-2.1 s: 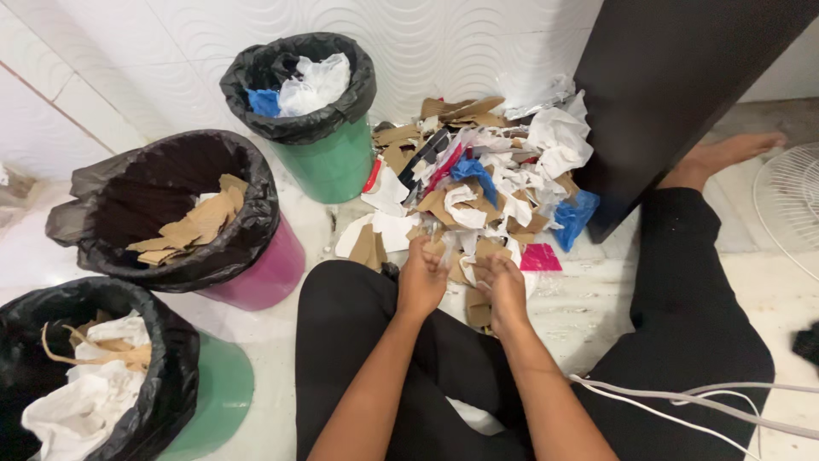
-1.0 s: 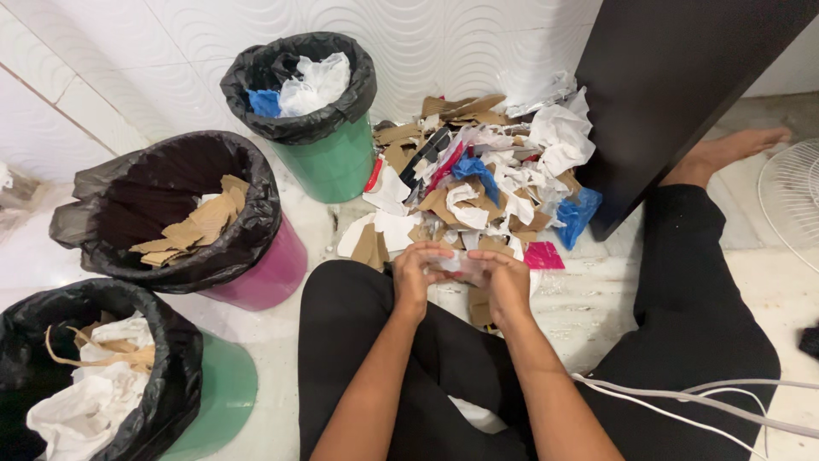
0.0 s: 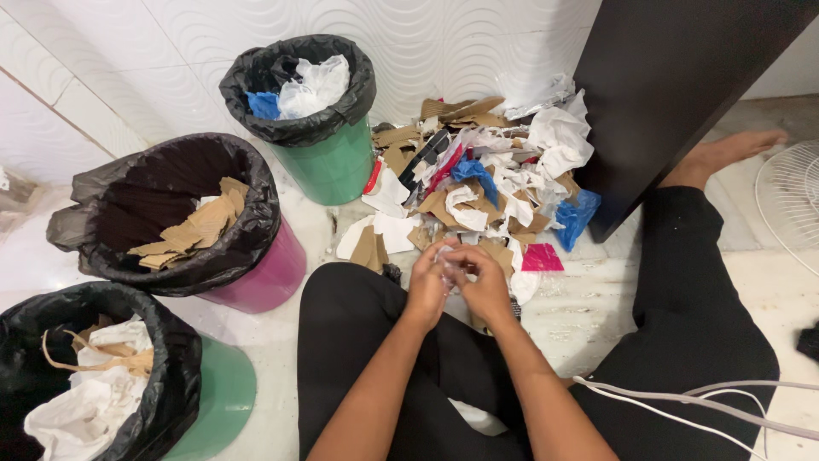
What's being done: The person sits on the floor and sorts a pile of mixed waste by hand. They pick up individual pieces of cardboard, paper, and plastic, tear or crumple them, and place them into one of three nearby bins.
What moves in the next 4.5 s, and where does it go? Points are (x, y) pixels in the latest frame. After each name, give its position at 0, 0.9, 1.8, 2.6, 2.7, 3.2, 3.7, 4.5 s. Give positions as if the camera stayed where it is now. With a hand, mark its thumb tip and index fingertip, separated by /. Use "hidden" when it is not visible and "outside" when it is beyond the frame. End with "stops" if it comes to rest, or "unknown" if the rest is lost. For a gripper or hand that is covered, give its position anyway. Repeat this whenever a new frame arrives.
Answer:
clear plastic wrapper: (447, 264) (443, 265) (339, 83) (275, 70) (269, 69) stops
brown cardboard piece: hidden hidden hidden hidden hidden (487, 256) (487, 256) (487, 233)
left hand: (446, 256)/(457, 236) (423, 240)/(448, 246) (256, 61)/(300, 50) (224, 4)/(259, 23) (280, 0)/(318, 23) (425, 135)/(450, 127) (436, 241)/(412, 236) (462, 235)/(463, 227)
right hand: (449, 272)/(445, 258) (449, 266)/(451, 249) (360, 39)/(327, 52) (338, 16)/(330, 5) (348, 6)/(326, 9) (489, 125)/(445, 133) (508, 253)/(502, 258) (489, 240)/(488, 240)

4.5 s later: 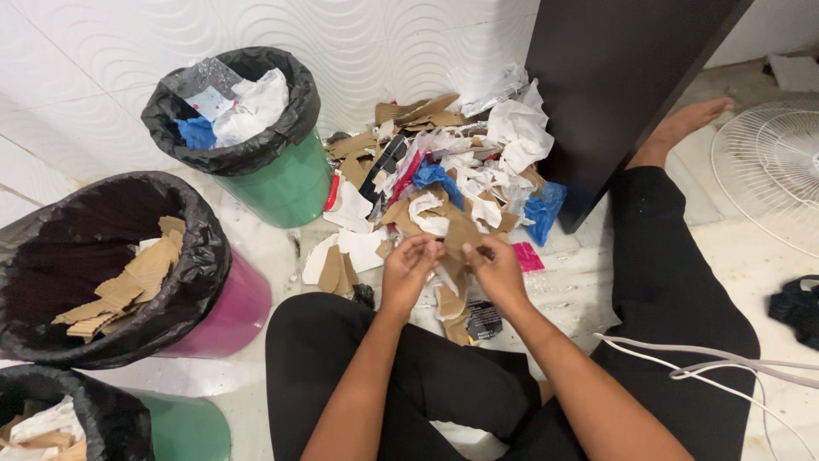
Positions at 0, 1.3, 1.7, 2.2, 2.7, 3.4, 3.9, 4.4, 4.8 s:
brown cardboard piece: (461, 241) (439, 256) (446, 261) (448, 260) (444, 266) (456, 260) (452, 268) (442, 260) (367, 262)
left hand: (434, 247)/(435, 238) (436, 256)/(427, 240) (441, 257)/(432, 243) (433, 257)/(434, 247) (432, 265)/(431, 252) (435, 254)/(440, 251) (447, 265)/(442, 249) (399, 247)/(427, 238) (293, 273)/(327, 237)
right hand: (463, 248)/(463, 248) (469, 242)/(465, 226) (464, 252)/(462, 247) (467, 260)/(461, 248) (462, 256)/(457, 248) (473, 262)/(455, 251) (460, 260)/(461, 258) (458, 249)/(448, 239) (413, 233)/(377, 230)

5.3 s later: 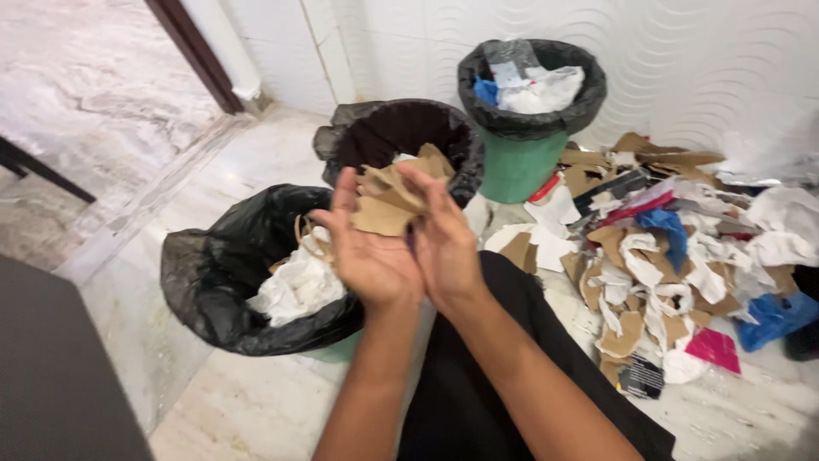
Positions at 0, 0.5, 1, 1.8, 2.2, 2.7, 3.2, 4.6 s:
brown cardboard piece: (386, 205) (289, 259) stops
brown and white cardboard scrap: hidden hidden hidden hidden (584, 299) (593, 300) (612, 306) (618, 317)
left hand: (312, 221)/(347, 173) (191, 252)/(200, 222) (434, 186)/(448, 144) (612, 278)/(611, 276) (607, 289)/(600, 295) (616, 299)/(607, 283) (630, 306)/(620, 286) (616, 283)/(629, 293)
right hand: (447, 183)/(403, 171) (333, 208)/(308, 201) (509, 183)/(453, 153) (693, 315)/(641, 304) (645, 315)/(617, 316) (652, 310)/(664, 305) (639, 317)/(641, 303) (658, 312)/(647, 304)

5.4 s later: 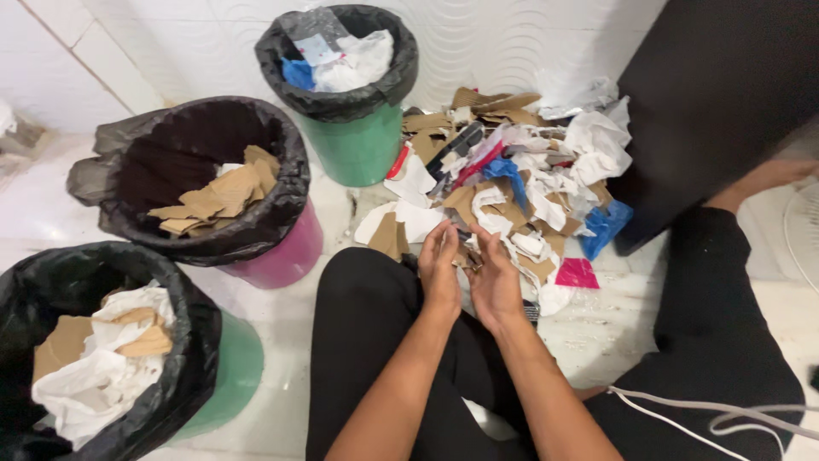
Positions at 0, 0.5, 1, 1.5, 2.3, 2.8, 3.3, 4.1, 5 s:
brown and white cardboard scrap: (466, 254) (358, 180) (210, 144) (238, 180) stops
white paper scrap: hidden hidden hidden hidden (462, 266) (477, 258) (493, 260) (490, 256) (479, 260)
left hand: (450, 231)/(452, 222) (292, 169)/(318, 143) (90, 131)/(143, 118) (221, 110)/(244, 82) (475, 268)/(461, 246) (472, 269)/(474, 243) (488, 268)/(477, 231) (471, 249)/(473, 244) (467, 246)/(482, 247)
right hand: (501, 238)/(472, 229) (400, 141)/(348, 134) (195, 85)/(178, 98) (275, 86)/(229, 76) (553, 252)/(537, 253) (538, 251)/(529, 248) (504, 258)/(502, 253) (505, 256)/(501, 244) (498, 275)/(498, 244)

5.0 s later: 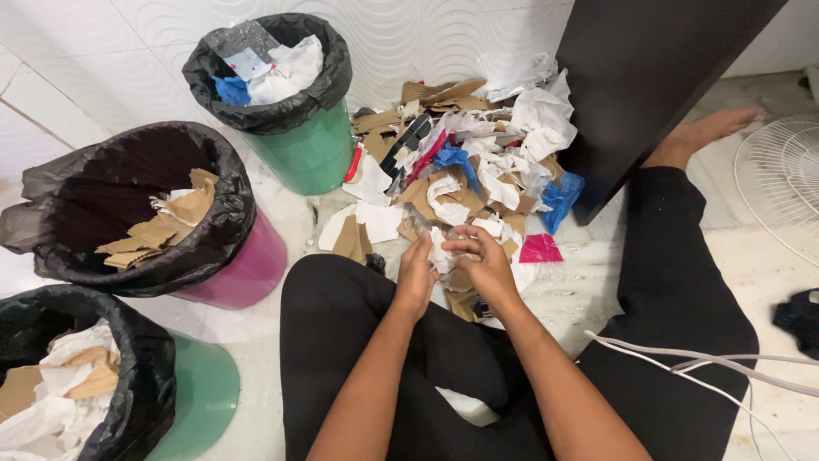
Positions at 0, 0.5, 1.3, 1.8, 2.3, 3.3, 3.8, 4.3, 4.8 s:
white paper scrap: (443, 251) (441, 257) (261, 259) outside outside outside hidden hidden hidden
pink and clear plastic wrapper: (540, 250) (540, 250) (540, 250) (540, 250) (540, 250) (540, 250) (533, 259) (487, 252) (531, 221)
white tissue piece: (525, 275) (525, 275) (525, 275) (525, 275) (525, 275) (525, 275) (525, 275) (464, 253) (458, 265)
left hand: (426, 238)/(442, 237) (421, 232)/(447, 232) (191, 256)/(210, 223) outside outside (373, 207)/(369, 190) (433, 231)/(418, 224) (468, 264)/(453, 244) (468, 270)/(460, 249)
right hand: (459, 263)/(456, 233) (476, 232)/(452, 234) (285, 210)/(234, 210) outside outside (384, 205)/(363, 192) (525, 242)/(530, 238) (469, 264)/(489, 245) (503, 224)/(518, 223)

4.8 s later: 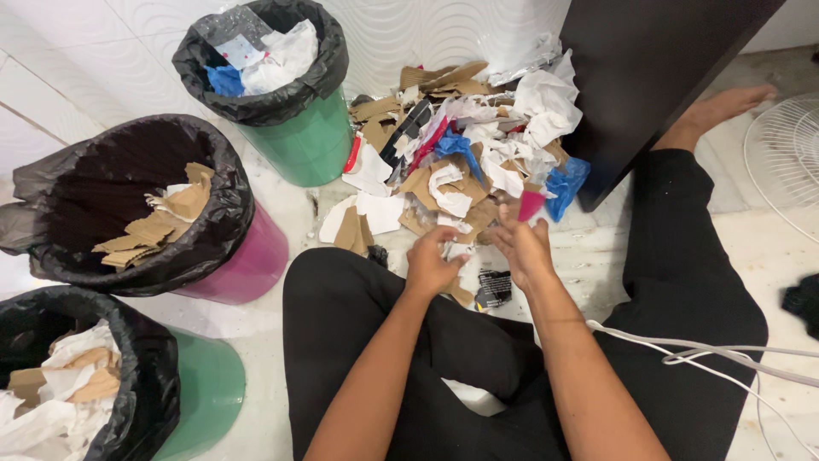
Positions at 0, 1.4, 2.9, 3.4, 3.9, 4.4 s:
pink and clear plastic wrapper: (530, 205) (546, 227) stops
white tissue piece: (456, 252) (451, 247) (167, 227) outside outside outside
left hand: (465, 257)/(457, 236) (448, 238)/(454, 227) (122, 229)/(151, 195) outside outside (65, 209)/(77, 166)
right hand: (500, 209)/(516, 207) (454, 262)/(445, 228) (246, 174)/(179, 193) outside outside (139, 171)/(65, 170)

